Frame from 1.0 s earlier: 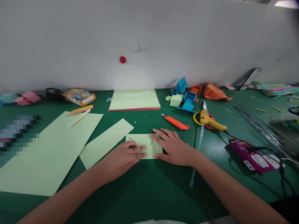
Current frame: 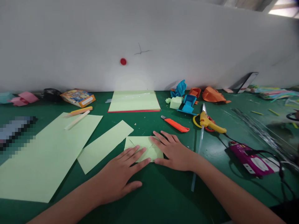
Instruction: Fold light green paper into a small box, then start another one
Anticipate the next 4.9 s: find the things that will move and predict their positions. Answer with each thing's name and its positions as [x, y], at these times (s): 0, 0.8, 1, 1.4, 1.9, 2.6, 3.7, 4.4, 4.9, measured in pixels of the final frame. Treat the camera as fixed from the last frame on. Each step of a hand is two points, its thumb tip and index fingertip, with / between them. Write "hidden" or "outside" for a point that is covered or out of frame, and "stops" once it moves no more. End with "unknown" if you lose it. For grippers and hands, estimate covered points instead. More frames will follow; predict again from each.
folded light green paper: [144, 149] [145, 149] [145, 150] [144, 149] [144, 149] [143, 154] [142, 157] stops
left hand: [140, 183]/[151, 161] [133, 172]/[145, 162] [127, 171]/[139, 163] [120, 164]/[122, 166] [134, 151]/[139, 141] [128, 149]/[135, 149] [131, 171]/[145, 160] [128, 176]/[143, 163] [129, 168]/[136, 149]
right hand: [154, 163]/[150, 138] [158, 152]/[151, 139] [158, 152]/[151, 139] [158, 153]/[151, 138] [157, 149]/[151, 136] [157, 154]/[147, 152] [153, 183]/[143, 164] [160, 188]/[147, 168] [159, 185]/[147, 169]

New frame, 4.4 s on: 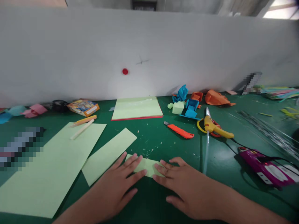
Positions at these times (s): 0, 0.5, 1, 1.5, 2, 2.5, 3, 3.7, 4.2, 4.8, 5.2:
folded light green paper: [147, 167] [146, 166] [143, 164] [144, 167] [141, 162] [141, 162] [141, 166] [147, 162] [147, 164] stops
left hand: [133, 186]/[147, 172] [133, 177]/[140, 156] [127, 169]/[134, 160] [128, 163]/[133, 156] [124, 158]/[136, 155] [123, 157]/[133, 153] [124, 157]/[132, 154] [127, 165]/[134, 162] [127, 165]/[135, 164] [131, 185]/[143, 174] [137, 187]/[144, 175]
right hand: [167, 200]/[152, 178] [166, 196]/[152, 178] [161, 175]/[151, 167] [164, 163]/[153, 155] [164, 163]/[151, 155] [162, 164]/[150, 155] [162, 166]/[157, 170] [170, 157]/[156, 158] [175, 159]/[154, 160] [171, 160]/[153, 162] [172, 160]/[154, 162]

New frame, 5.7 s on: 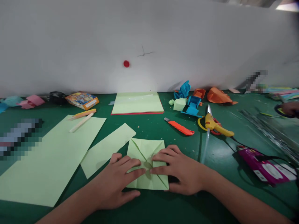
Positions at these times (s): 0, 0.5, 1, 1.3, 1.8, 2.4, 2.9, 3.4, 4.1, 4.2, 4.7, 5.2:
folded light green paper: [147, 163] [147, 165] [146, 163] [146, 160] [146, 159] [145, 157] [145, 152] [144, 152] [145, 151] stops
left hand: [137, 190]/[146, 172] [134, 198]/[148, 178] [134, 190]/[146, 175] [135, 184]/[146, 172] [135, 186]/[144, 171] [129, 173]/[141, 169] [131, 164]/[130, 169] [131, 160]/[122, 170] [130, 157]/[132, 153] [130, 159]/[135, 158] [129, 169]/[145, 164] [135, 180]/[151, 168]
right hand: [165, 189]/[150, 174] [169, 198]/[151, 170] [164, 188]/[149, 172] [163, 182]/[148, 168] [163, 178]/[150, 168] [166, 165]/[159, 165] [162, 158]/[165, 162] [161, 153]/[163, 153] [165, 153]/[159, 148] [164, 153]/[159, 151] [167, 152]/[160, 151] [167, 150]/[160, 148]

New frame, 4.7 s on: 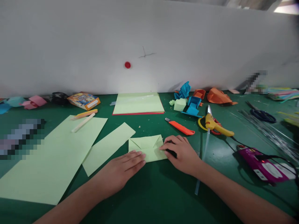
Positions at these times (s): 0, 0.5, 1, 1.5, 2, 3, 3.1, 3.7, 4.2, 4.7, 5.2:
left hand: [130, 167]/[146, 163] [136, 178]/[152, 167] [138, 184]/[153, 167] [138, 184]/[152, 168] [139, 188]/[153, 168] stops
right hand: [167, 151]/[161, 150] [168, 149]/[161, 148] [168, 149]/[161, 148] [168, 149]/[161, 148] [171, 156]/[155, 154] [175, 159]/[162, 163] [174, 159]/[163, 163] [177, 156]/[168, 161] [179, 155]/[170, 161] [180, 147]/[172, 152] [182, 154]/[169, 161]

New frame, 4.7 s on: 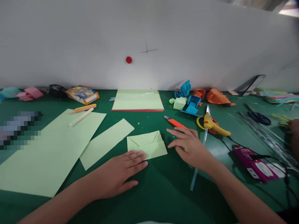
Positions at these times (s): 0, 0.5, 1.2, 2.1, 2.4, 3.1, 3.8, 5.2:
folded light green paper: [146, 146] [146, 146] [145, 146] [144, 146] [144, 147] [145, 148] [145, 152] [145, 152]
left hand: [136, 182]/[151, 164] [136, 182]/[150, 164] [136, 182]/[150, 165] [132, 168]/[132, 170] [137, 162]/[133, 165] [141, 151]/[139, 136] [134, 149]/[139, 151] [139, 178]/[146, 160]
right hand: [178, 145]/[170, 150] [179, 152]/[166, 158] [169, 153]/[157, 158] [165, 155]/[156, 159] [165, 154]/[157, 158] [154, 150]/[142, 134] [158, 148]/[148, 149] [160, 162]/[143, 146]

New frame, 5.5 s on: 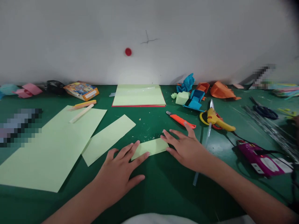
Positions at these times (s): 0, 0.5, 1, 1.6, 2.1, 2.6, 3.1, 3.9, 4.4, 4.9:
left hand: [141, 172]/[149, 154] [141, 175]/[147, 148] [135, 162]/[144, 146] [132, 154]/[140, 147] [131, 153]/[140, 146] [130, 149]/[133, 145] [129, 145]/[129, 146] [125, 145]/[124, 146] [127, 147]/[130, 142] [133, 154]/[134, 141]
right hand: [168, 146]/[160, 137] [169, 148]/[163, 135] [162, 149]/[157, 141] [164, 148]/[159, 142] [165, 147]/[160, 142] [166, 142]/[160, 142] [164, 140]/[162, 142] stops

